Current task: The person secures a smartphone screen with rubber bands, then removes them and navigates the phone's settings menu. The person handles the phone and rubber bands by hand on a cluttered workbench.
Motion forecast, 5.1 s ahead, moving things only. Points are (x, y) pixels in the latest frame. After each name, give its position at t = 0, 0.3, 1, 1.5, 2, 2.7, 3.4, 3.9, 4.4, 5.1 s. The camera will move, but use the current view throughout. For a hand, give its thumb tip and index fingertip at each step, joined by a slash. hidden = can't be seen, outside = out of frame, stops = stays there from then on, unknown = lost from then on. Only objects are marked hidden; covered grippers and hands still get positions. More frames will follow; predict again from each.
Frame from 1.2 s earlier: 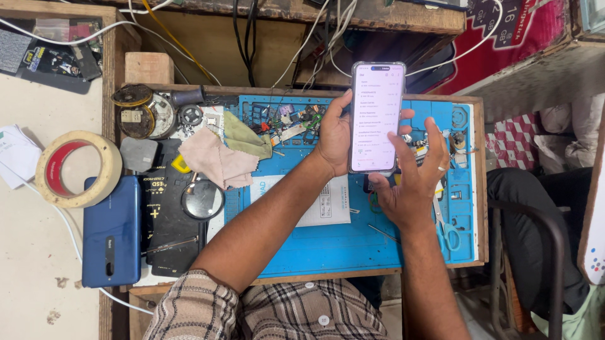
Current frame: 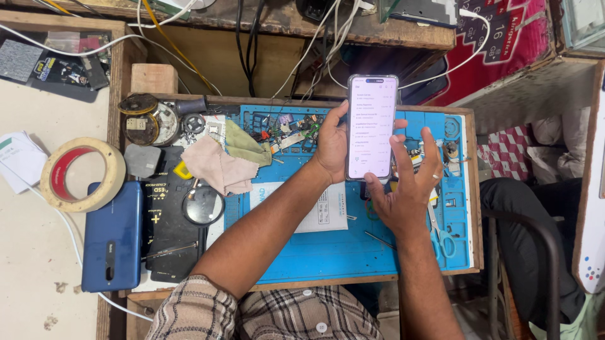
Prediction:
left hand: (344, 101)/(392, 103) (345, 100)/(393, 103) (346, 101)/(394, 102) (345, 101)/(392, 105) (346, 101)/(393, 104) (345, 103)/(392, 104) (349, 104)/(396, 106) (355, 105)/(399, 108) stops
right hand: (364, 172)/(390, 140) (361, 175)/(384, 144) (358, 176)/(393, 137) (360, 176)/(413, 136) (382, 174)/(377, 157) (386, 173)/(384, 148) (381, 166)/(388, 140) (377, 182)/(395, 135) (385, 191)/(398, 133) (388, 190)/(391, 141)

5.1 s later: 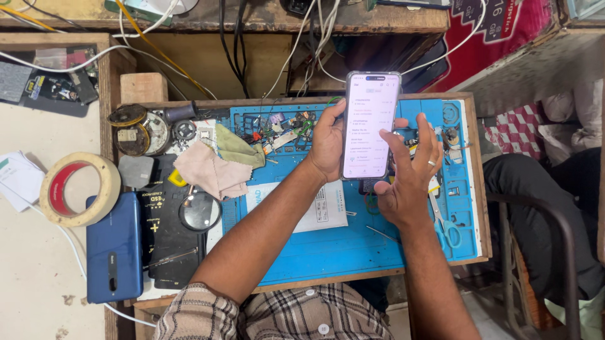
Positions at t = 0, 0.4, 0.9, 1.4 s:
right hand: (378, 184)/(382, 133) (379, 185)/(382, 138) (376, 180)/(390, 129) (377, 177)/(394, 124)

